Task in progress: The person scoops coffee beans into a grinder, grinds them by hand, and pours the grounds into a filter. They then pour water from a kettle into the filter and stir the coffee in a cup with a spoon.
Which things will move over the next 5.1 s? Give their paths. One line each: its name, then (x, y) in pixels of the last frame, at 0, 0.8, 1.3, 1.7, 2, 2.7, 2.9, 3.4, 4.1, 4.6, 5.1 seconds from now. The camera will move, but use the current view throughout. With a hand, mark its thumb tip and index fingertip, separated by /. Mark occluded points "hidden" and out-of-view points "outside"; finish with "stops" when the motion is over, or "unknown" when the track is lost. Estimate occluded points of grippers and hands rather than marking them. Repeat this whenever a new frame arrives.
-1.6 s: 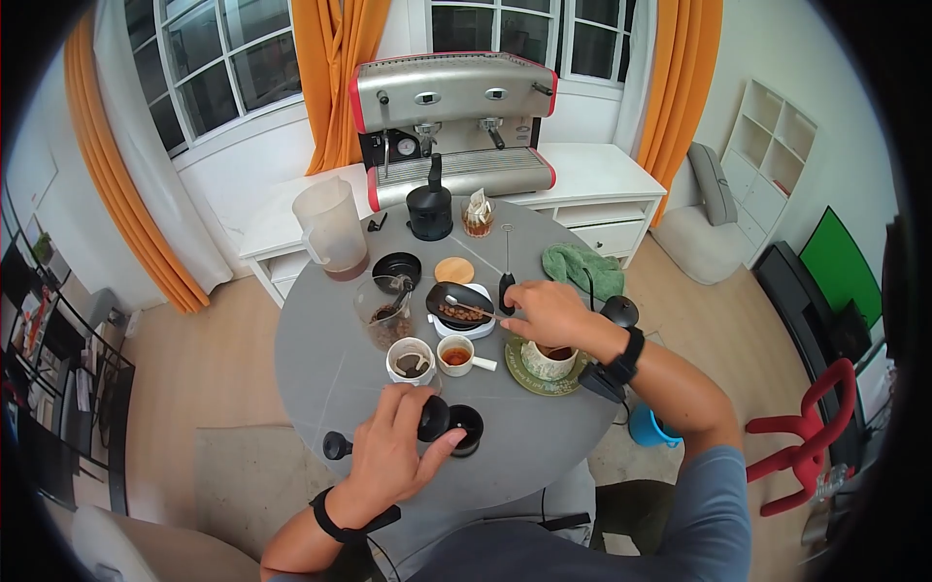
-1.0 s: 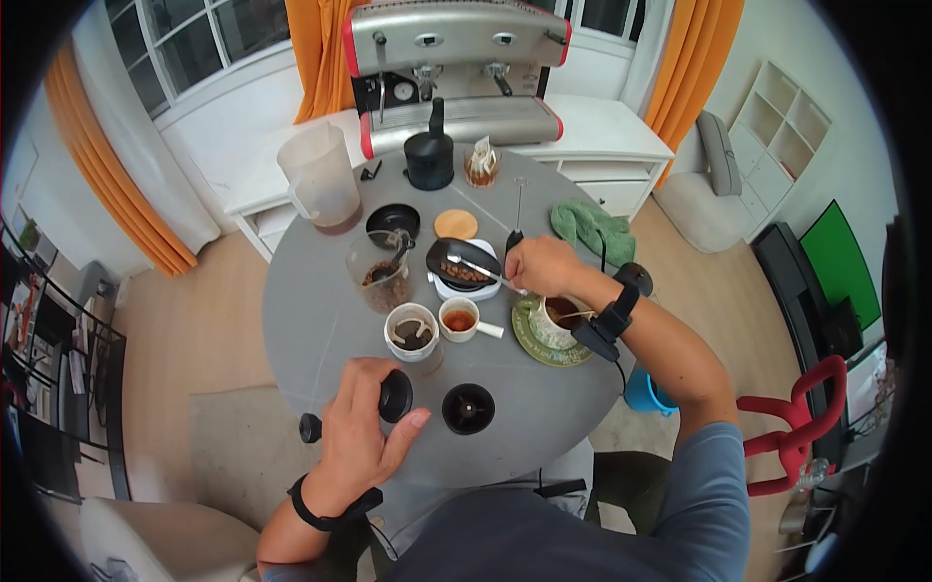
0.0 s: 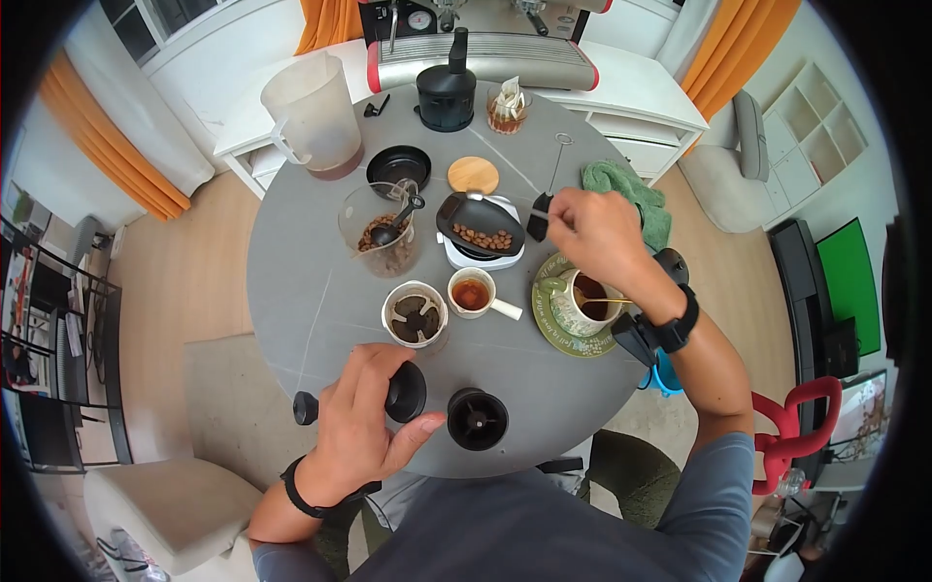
long thin metal spoon: (510, 205) (551, 363) (535, 420) (499, 434) hidden hidden hidden (515, 418) (546, 424) (568, 427) hidden
black grinder lid with crank handle: (402, 393) (384, 396) (400, 419) (424, 438) (432, 440) stops
black cylindrical grinder body: (476, 418) (476, 418) (476, 418) (476, 418) (476, 415) (477, 437) (471, 411) stops
left hand: (451, 420)/(406, 351) (433, 420)/(384, 356) (447, 436)/(407, 385) (478, 453)/(436, 410) (484, 448)/(444, 414) (485, 446)/(453, 414) (488, 444)/(449, 416) (487, 447)/(446, 420) (487, 444)/(444, 420) (485, 447)/(445, 419) (480, 446)/(444, 422)
right hand: (558, 224)/(561, 219) (629, 369)/(617, 361) (589, 449)/(568, 444) (508, 476)/(484, 473) (484, 482)/(482, 482) (497, 431)/(482, 414) (513, 433)/(497, 431) (532, 457)/(498, 440) (561, 430)/(541, 417) (576, 451)/(566, 444) (489, 473)/(494, 464)

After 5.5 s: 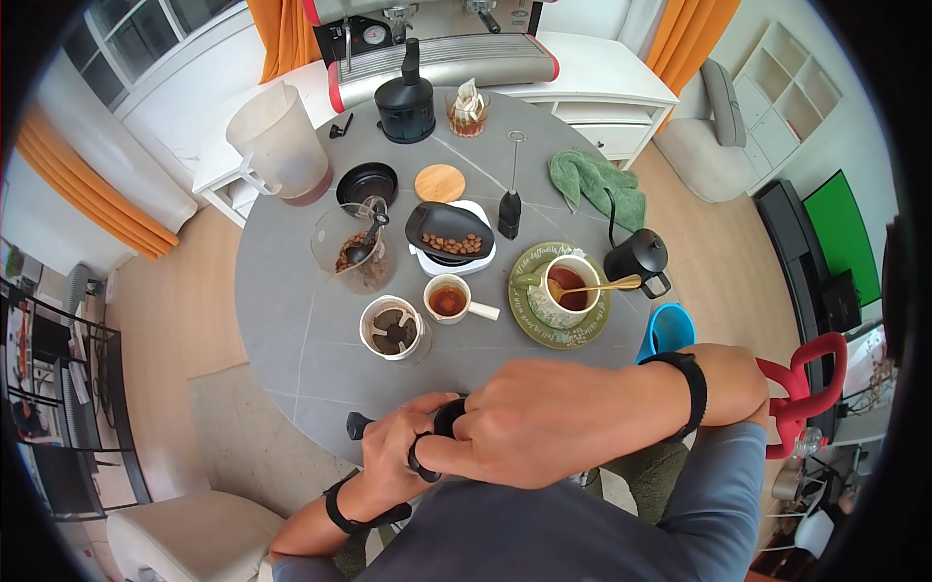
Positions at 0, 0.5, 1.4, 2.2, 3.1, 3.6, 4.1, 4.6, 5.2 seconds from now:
black cylindrical grinder body: (450, 416) (455, 411) (459, 407) (465, 444) (456, 427) (458, 424) (461, 429) stops
right hand: (465, 455)/(472, 442) (485, 452)/(477, 443) (493, 442)/(473, 439) (497, 427)/(474, 430) (526, 436)/(501, 437) (509, 438)/(518, 430) (494, 432)/(504, 420) (501, 427)/(508, 416) (517, 426)/(527, 412)

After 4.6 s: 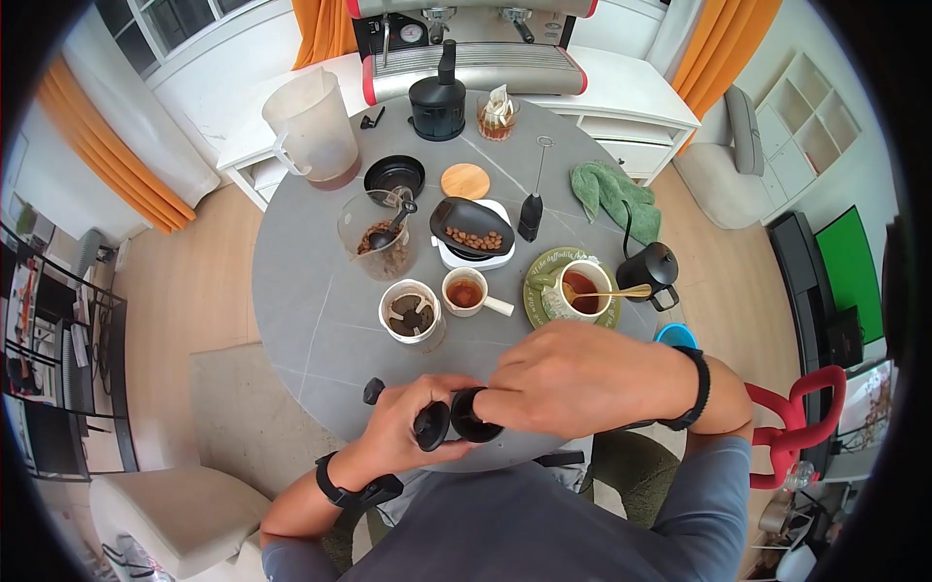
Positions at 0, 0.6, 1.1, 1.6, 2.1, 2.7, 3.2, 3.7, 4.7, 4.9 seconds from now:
long thin metal spoon: hidden (485, 394) (498, 387) (510, 380) (519, 392) (517, 220) (493, 232) (490, 233) (494, 244) (494, 244)
black grinder lid with crank handle: (428, 425) (430, 427) (429, 428) (430, 431) (426, 434) (412, 426) (381, 412) (382, 409) (418, 388) (424, 388)
black cylindrical grinder body: (472, 416) (478, 417) (476, 417) (479, 418) (473, 416) (453, 403) (417, 384) (420, 381) (446, 400) (446, 400)
left hand: (474, 444)/(447, 408) (476, 443)/(449, 407) (476, 443)/(449, 406) (478, 440)/(446, 409) (479, 440)/(440, 410) (469, 426)/(419, 405) (437, 405)/(390, 387) (440, 401)/(392, 384) (450, 402)/(422, 357) (452, 406)/(421, 356)
right hand: (512, 412)/(519, 401) (528, 410)/(539, 396) (526, 423)/(532, 411) (558, 392)/(562, 382) (559, 406)/(564, 395) (547, 214)/(542, 216) (520, 235)/(524, 230) (525, 253)/(528, 238) (481, 418)/(484, 397) (469, 422)/(469, 393)

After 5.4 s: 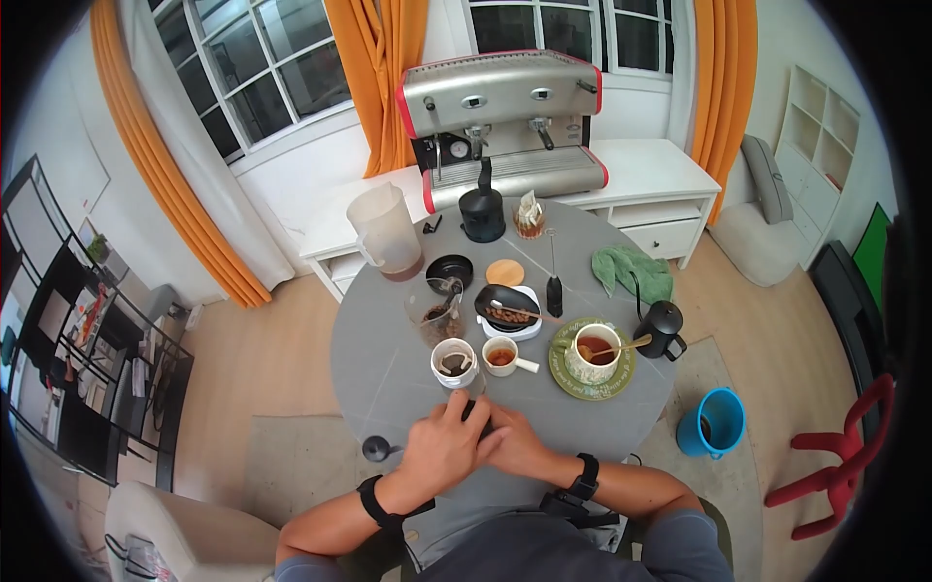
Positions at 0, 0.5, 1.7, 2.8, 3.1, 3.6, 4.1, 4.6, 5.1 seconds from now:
black grinder lid with crank handle: (387, 450) (396, 421) (384, 439) (379, 451) (407, 422) (393, 426) (396, 429) (388, 441) (391, 444)
black cylindrical grinder body: (478, 418) (496, 461) (506, 442) (501, 441) (500, 451) (498, 470) (508, 470) (506, 463) (500, 446)
left hand: (501, 431)/(481, 402) (513, 461)/(497, 441) (515, 440)/(498, 427) (518, 443)/(490, 424) (525, 502)/(514, 480) (518, 466)/(497, 452) (524, 468)/(504, 453) (524, 462)/(502, 445) (522, 446)/(494, 433)
right hand: (465, 446)/(468, 405) (476, 483)/(468, 459) (470, 475)/(469, 438) (470, 472)/(466, 433) (502, 516)/(474, 493) (488, 507)/(472, 479) (484, 503)/(478, 466) (481, 495)/(480, 458) (473, 474)/(479, 442)

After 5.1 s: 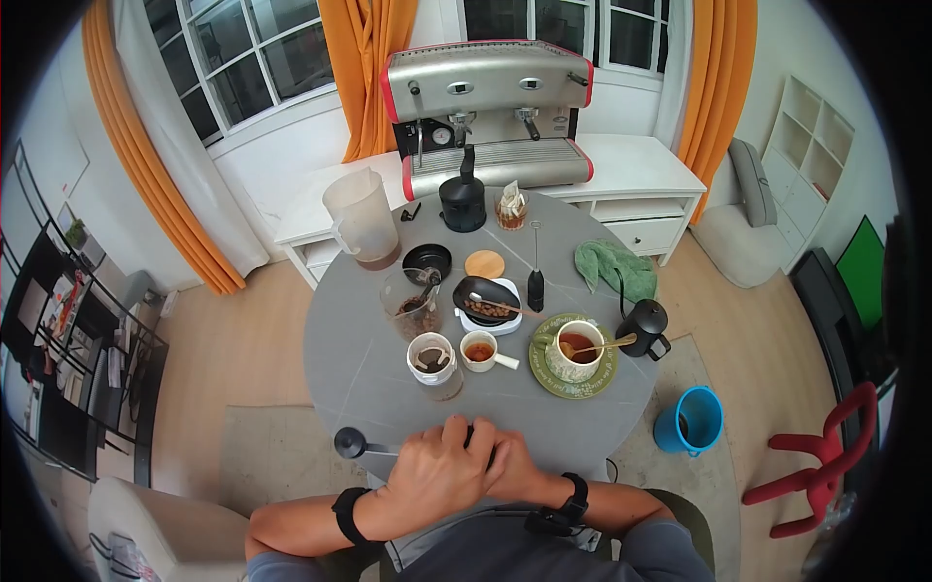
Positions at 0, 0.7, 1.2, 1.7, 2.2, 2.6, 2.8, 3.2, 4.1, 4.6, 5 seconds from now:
black grinder lid with crank handle: (367, 447) (354, 448) (362, 444) (381, 436) (403, 442) (392, 436) (377, 434) (392, 431) (368, 436) (365, 430) (399, 432)
black cylindrical grinder body: (481, 448) (472, 458) (483, 475) hidden hidden hidden hidden hidden hidden hidden hidden
left hand: (503, 449)/(474, 436) (495, 463)/(480, 444) (496, 468)/(483, 454) (502, 486)/(496, 471) (513, 515)/(505, 496) (508, 497)/(501, 480) (512, 506)/(503, 488) (515, 504)/(500, 486) (508, 460)/(489, 445) (503, 469)/(497, 450) (515, 515)/(510, 497)
right hand: (452, 475)/(458, 442) (458, 494)/(443, 461) (461, 496)/(451, 462) (478, 519)/(450, 490) (488, 531)/(456, 507) (482, 519)/(459, 498) (476, 511)/(458, 488) (483, 518)/(456, 492) (467, 480)/(457, 450) (490, 504)/(462, 478) (477, 524)/(453, 506)

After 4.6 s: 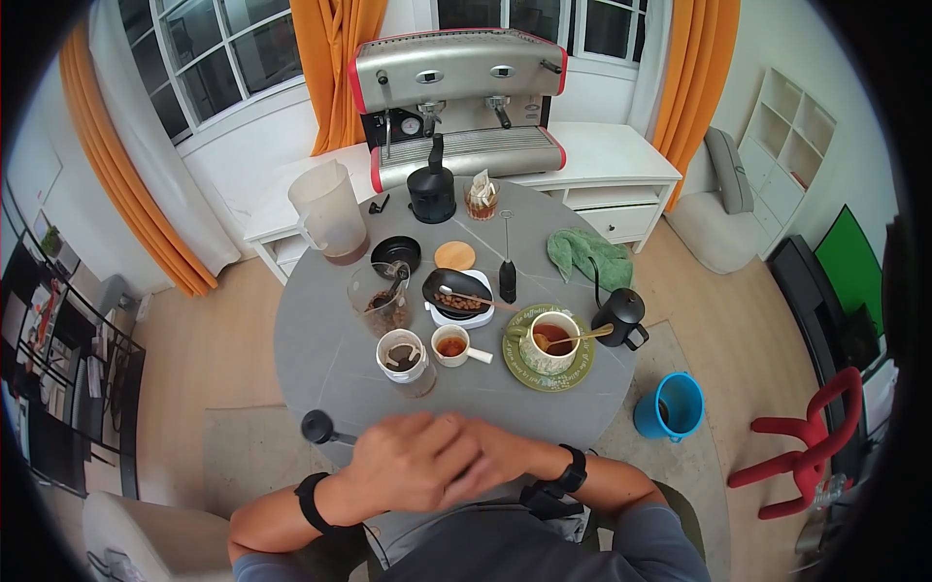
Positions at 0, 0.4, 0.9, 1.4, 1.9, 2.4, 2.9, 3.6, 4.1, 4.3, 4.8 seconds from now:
black grinder lid with crank handle: (335, 435) (370, 436) (360, 437) (353, 432) (356, 432) (379, 428) (331, 421) (352, 412) (349, 434) stops
black cylindrical grinder body: hidden hidden hidden hidden hidden hidden (452, 441) (465, 467) hidden hidden hidden
left hand: (479, 470)/(473, 451) (495, 517)/(488, 499) (502, 510)/(481, 486) (495, 493)/(473, 473) (495, 499)/(479, 478) (499, 514)/(480, 492) (455, 421)/(440, 407) (477, 454)/(452, 440) (486, 465)/(463, 449) stops
right hand: (470, 504)/(439, 478) (459, 524)/(432, 507) (461, 520)/(443, 501) (464, 515)/(432, 491) (435, 512)/(424, 482) (460, 515)/(440, 491) (434, 478)/(420, 442) (439, 491)/(431, 463) (452, 501)/(441, 482) (446, 493)/(442, 471) (451, 491)/(444, 467)

